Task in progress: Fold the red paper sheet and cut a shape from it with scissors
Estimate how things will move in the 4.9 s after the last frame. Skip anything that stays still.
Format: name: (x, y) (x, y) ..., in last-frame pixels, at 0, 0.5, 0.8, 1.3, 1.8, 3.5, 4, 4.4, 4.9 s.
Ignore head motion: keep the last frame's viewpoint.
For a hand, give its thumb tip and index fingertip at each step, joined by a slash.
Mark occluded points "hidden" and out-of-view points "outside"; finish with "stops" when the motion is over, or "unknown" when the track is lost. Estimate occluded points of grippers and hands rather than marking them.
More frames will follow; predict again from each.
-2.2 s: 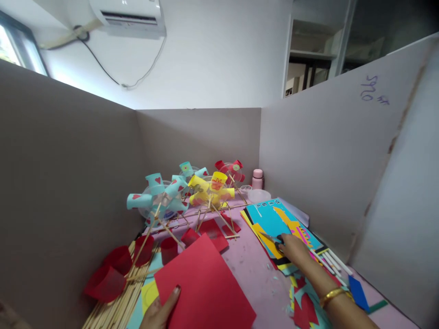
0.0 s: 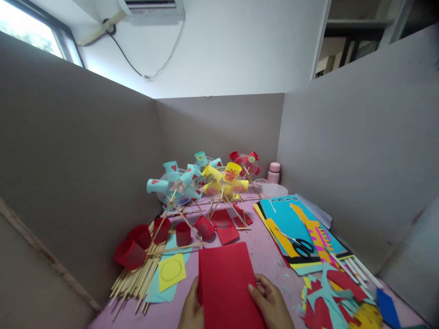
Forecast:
red paper sheet: (228, 286) (227, 283) (247, 274) (277, 260) (284, 256) outside outside outside outside
red paper sheet: (201, 279) (203, 276) (228, 270) (213, 280) (218, 272) (241, 258) stops
left hand: (221, 291)/(212, 272) (213, 290)/(199, 259) (232, 285)/(213, 254) (194, 271)/(187, 258) (206, 253)/(207, 238) unknown
right hand: (248, 284)/(244, 281) (248, 287)/(249, 268) unknown

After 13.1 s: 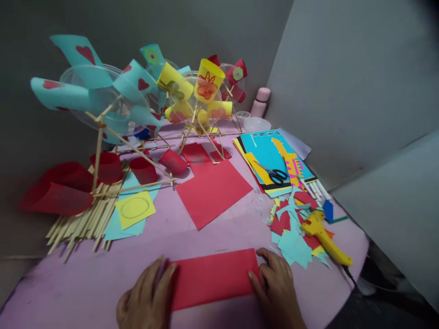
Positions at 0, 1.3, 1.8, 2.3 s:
left hand: (159, 289)/(170, 269) outside/(220, 295) outside/(203, 308) (179, 292)/(181, 261)
right hand: (254, 271)/(256, 279) outside/(207, 294) (248, 315)/(236, 290) (255, 287)/(253, 262)

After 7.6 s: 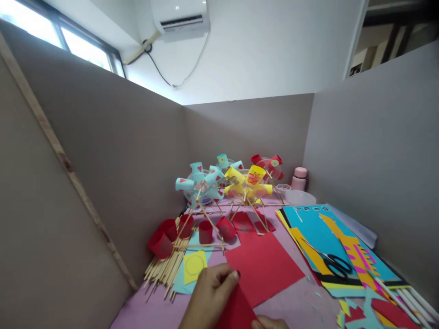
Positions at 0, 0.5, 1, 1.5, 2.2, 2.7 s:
red paper sheet: (237, 311) (222, 294) (234, 300) (262, 275) (243, 285) (247, 279)
left hand: (236, 271)/(225, 289) (198, 242)/(193, 256) (222, 245)/(211, 265) (242, 276)/(238, 299) (225, 254)/(221, 271) (247, 283)/(251, 284)

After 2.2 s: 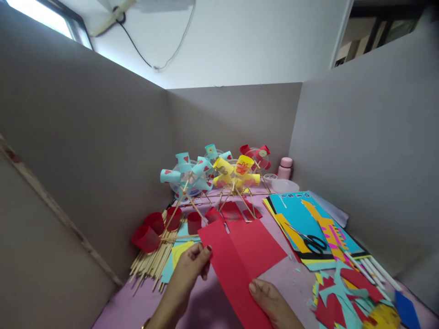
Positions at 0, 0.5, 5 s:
red paper sheet: (230, 272) (234, 265) (247, 277)
left hand: (212, 245)/(208, 262) (234, 270)/(238, 270) (235, 270)/(227, 247)
right hand: (249, 284)/(251, 302) (250, 277)/(250, 291) (254, 271)/(252, 290)

